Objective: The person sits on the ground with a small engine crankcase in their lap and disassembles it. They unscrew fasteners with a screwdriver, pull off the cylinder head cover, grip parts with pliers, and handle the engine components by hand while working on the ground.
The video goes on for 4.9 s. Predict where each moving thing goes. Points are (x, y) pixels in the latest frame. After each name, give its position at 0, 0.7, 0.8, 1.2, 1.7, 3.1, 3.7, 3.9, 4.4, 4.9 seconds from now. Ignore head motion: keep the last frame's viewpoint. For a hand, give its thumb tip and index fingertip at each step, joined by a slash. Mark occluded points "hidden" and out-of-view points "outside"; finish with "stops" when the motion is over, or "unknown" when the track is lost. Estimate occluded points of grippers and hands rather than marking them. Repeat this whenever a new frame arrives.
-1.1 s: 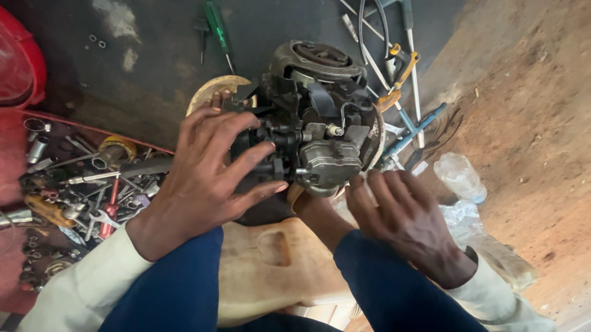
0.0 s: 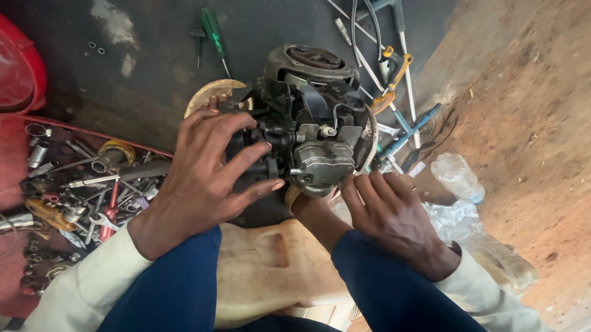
small engine block: (307, 122) (310, 122) (310, 122) (309, 121) (310, 121) (314, 121) (314, 121) (314, 121) (313, 132) (313, 164)
yellow T-handle driver: (381, 102) (381, 102) (381, 102) (381, 102) (381, 102) (381, 102) (381, 102) (384, 103) (459, 141) outside
left hand: (277, 189)/(263, 147) (281, 187)/(268, 146) (282, 186)/(269, 146) (283, 185)/(270, 145) (280, 179)/(268, 141) (243, 32)/(226, 39) (238, 27)/(231, 29) (311, 149)/(309, 137) (320, 222)/(363, 192) (286, 215)/(345, 189)
right hand: (360, 200)/(351, 177) (359, 203)/(355, 180) (352, 195)/(355, 183) (347, 183)/(357, 187) (343, 183)/(360, 190) (346, 179)/(358, 183) (395, 136)/(400, 143) (382, 102)/(387, 103) (451, 153)/(472, 131) outside

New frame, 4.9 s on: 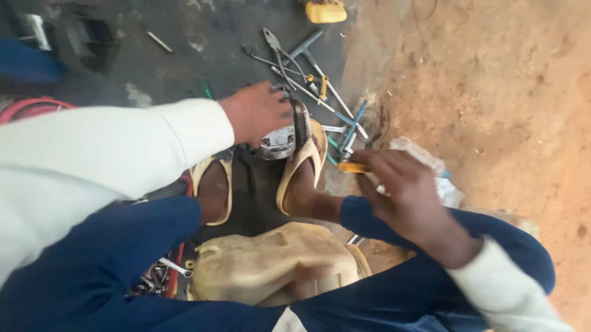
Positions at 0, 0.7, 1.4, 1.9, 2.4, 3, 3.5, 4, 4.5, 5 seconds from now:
small engine block: (275, 127) (267, 117) (268, 118) (271, 117) (270, 116) (271, 115) (269, 116) (269, 115) (278, 112) (277, 113)
yellow T-handle driver: (352, 167) (316, 143) (314, 150) (311, 148) (307, 145) (303, 152) (303, 141) (305, 146) (307, 139) (303, 143)
left hand: (259, 144)/(289, 119) (258, 150)/(297, 120) (257, 151)/(298, 121) (258, 151)/(298, 119) (259, 152)/(298, 121) (260, 151)/(299, 120) (262, 153)/(300, 119) (272, 157)/(299, 114) (270, 151)/(303, 100) (275, 152)/(290, 93)
right hand: (363, 174)/(357, 155) (323, 153)/(320, 135) (315, 166)/(303, 132) (306, 156)/(304, 124) (302, 158)/(299, 132) (313, 160)/(302, 140) (303, 146)/(290, 125) (309, 157)/(302, 131) (306, 157)/(298, 127) (308, 148)/(303, 120)

